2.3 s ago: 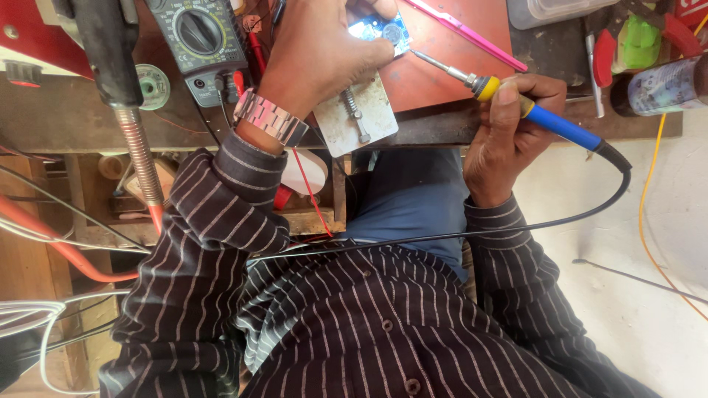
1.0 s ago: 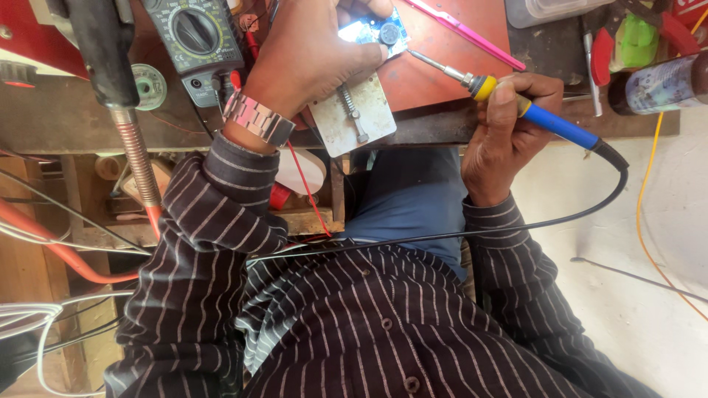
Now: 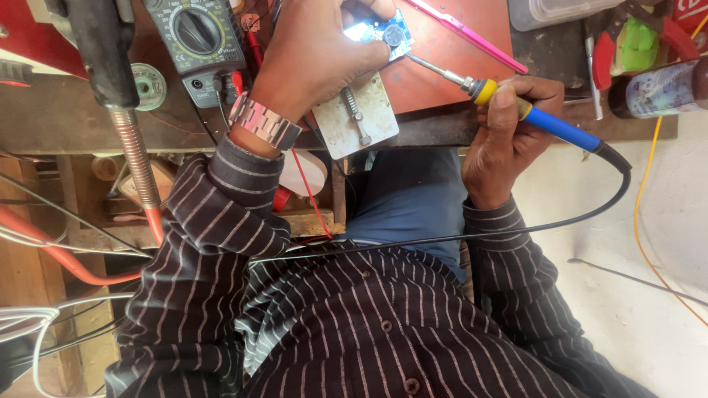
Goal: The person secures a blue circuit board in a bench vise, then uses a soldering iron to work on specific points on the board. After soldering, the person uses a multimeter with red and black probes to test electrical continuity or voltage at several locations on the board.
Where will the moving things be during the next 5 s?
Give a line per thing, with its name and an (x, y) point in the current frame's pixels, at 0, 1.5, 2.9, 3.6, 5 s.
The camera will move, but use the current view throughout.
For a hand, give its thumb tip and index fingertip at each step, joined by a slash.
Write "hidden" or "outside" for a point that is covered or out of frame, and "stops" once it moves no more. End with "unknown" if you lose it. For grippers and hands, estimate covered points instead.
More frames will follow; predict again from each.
blue and yellow soldering iron: (520, 108) (505, 103) (512, 103) (519, 105) (367, 202)
metal circuit board vise: (356, 113) (355, 115) (356, 115) (355, 115) (332, 121)
left hand: (386, 48)/(381, 14) (380, 50)/(374, 14) (383, 50)/(374, 16) (381, 44)/(378, 8) (230, 256)/(213, 247)
right hand: (507, 92)/(510, 96) (485, 86)/(492, 92) (495, 86)/(499, 93) (506, 89)/(507, 94) (306, 194)/(343, 149)

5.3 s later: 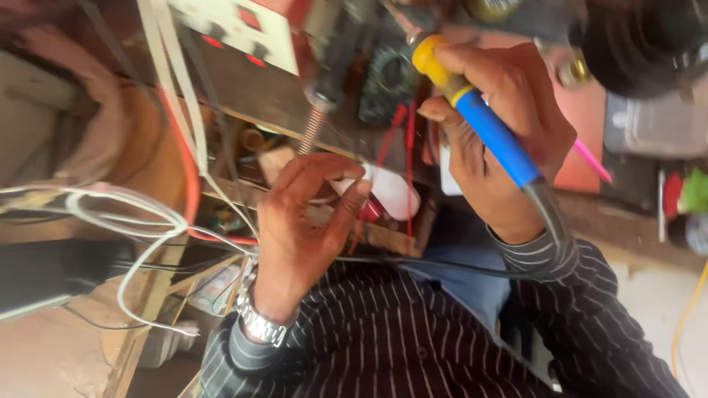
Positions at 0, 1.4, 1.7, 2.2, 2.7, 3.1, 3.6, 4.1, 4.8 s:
metal circuit board vise: (450, 171) (450, 171) (450, 171) (480, 157) (480, 155) (482, 154) (484, 152) (489, 146) (532, 132)
left hand: (363, 188)/(355, 172) (221, 140)/(165, 97) (331, 164)/(318, 145) (478, 156)/(489, 117) (477, 141)/(484, 107) (477, 141)/(484, 109) (475, 138)/(486, 110) (484, 127)/(489, 91) (502, 151)/(505, 127)
right hand: (434, 95)/(454, 62) outside (472, 98)/(466, 80) (541, 139)/(535, 119) (540, 140)/(538, 123) (545, 137)/(544, 124) (554, 130)/(558, 119) (486, 161)/(509, 159) (550, 135)/(560, 126)

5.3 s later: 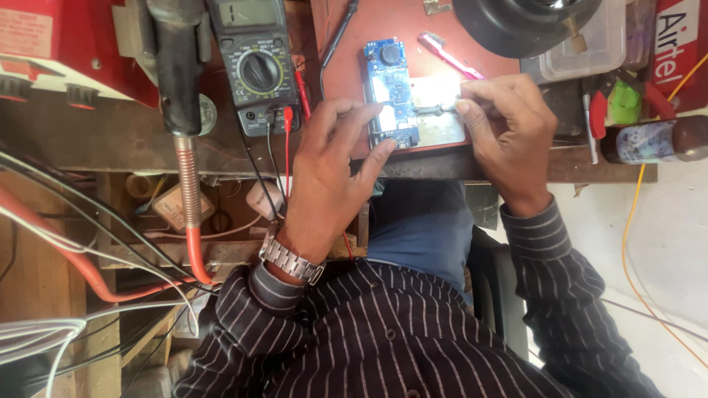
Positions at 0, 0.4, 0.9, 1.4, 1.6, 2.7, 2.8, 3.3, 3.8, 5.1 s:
blue circuit board: (391, 93) (390, 92) (393, 95) (392, 99) (394, 98) (384, 100) (383, 100) (380, 100) (379, 100) (368, 108)
left hand: (390, 146)/(376, 107) (390, 152)/(375, 118) (395, 155)/(385, 124) (393, 158)/(378, 126) (396, 154)/(381, 113) (382, 163)/(367, 119) (380, 164)/(366, 118) (380, 162)/(364, 116) (378, 160)/(364, 114) (364, 168)/(349, 124)
right hand: (458, 105)/(467, 92) (450, 109)/(455, 94) (474, 101)/(484, 87) (433, 140)/(434, 121) (416, 153)/(424, 114) (402, 153)/(423, 106) (401, 153)/(422, 108) (399, 153)/(418, 106) (398, 154)/(418, 109) (386, 162)/(406, 119)

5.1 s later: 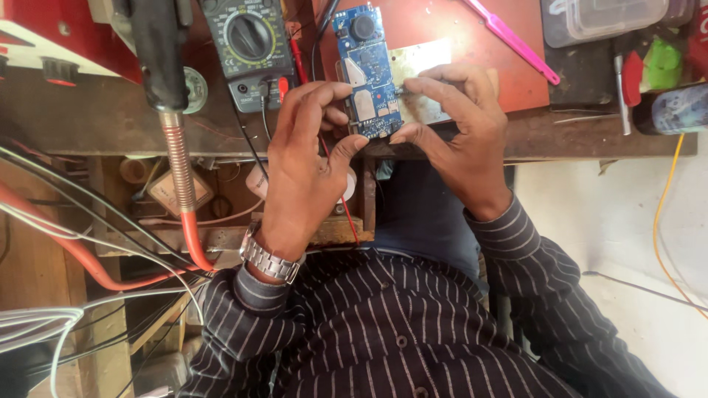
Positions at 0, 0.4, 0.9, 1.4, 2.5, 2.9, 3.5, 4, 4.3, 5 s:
metal circuit board vise: (418, 75) (418, 75) (399, 99) (401, 85) (423, 79) (419, 83) (422, 80) (418, 84) stops
left hand: (365, 140)/(346, 88) (365, 140)/(344, 85) (355, 108)/(315, 40) (354, 118)/(313, 51) (364, 111)/(336, 40) (359, 108)/(331, 46) (359, 107)/(329, 47) (300, 216)/(292, 214) (290, 254)/(260, 246) (291, 261)/(278, 263)
right hand: (389, 132)/(411, 80) (397, 137)/(412, 80) (403, 87)/(387, 67) (398, 86)/(387, 73) (417, 81)/(404, 64) (415, 86)/(405, 67) (417, 109)/(403, 104) (393, 231)/(393, 224) (364, 265)/(364, 254) (322, 291)/(324, 278)

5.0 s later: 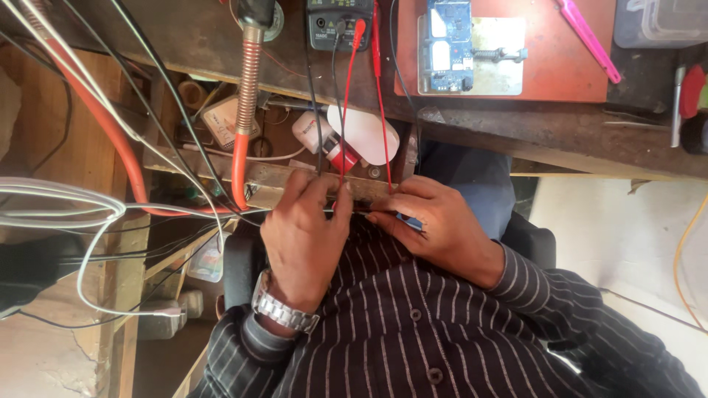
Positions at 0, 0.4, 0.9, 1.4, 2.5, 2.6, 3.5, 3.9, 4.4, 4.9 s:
red multimeter probe: (376, 46) (376, 46) (394, 53) (377, 56) (431, 165) (457, 158) (409, 43) (405, 34) (402, 37) (404, 40)
black multimeter probe: hidden hidden (442, 58) (400, 49) (457, 143) (455, 97) (582, 22) (562, 30) (562, 28) (547, 28)
left hand: (349, 185)/(335, 186) (334, 140)/(346, 146) (294, 119)/(297, 123) (343, 163)/(314, 109) (442, 174)/(460, 105) (470, 140)/(486, 49) (471, 10)/outside (464, 7)/outside (454, 8)/outside (450, 10)/(452, 8)
right hand: (372, 221)/(376, 209) (403, 247)/(384, 247) (513, 262)/(501, 237) (324, 336)/(277, 319) (436, 113)/(445, 85) (449, 112)/(475, 83) (580, 19)/(561, 6) (529, 27)/(532, 24) (535, 15)/(534, 18) (518, 17)/(518, 21)

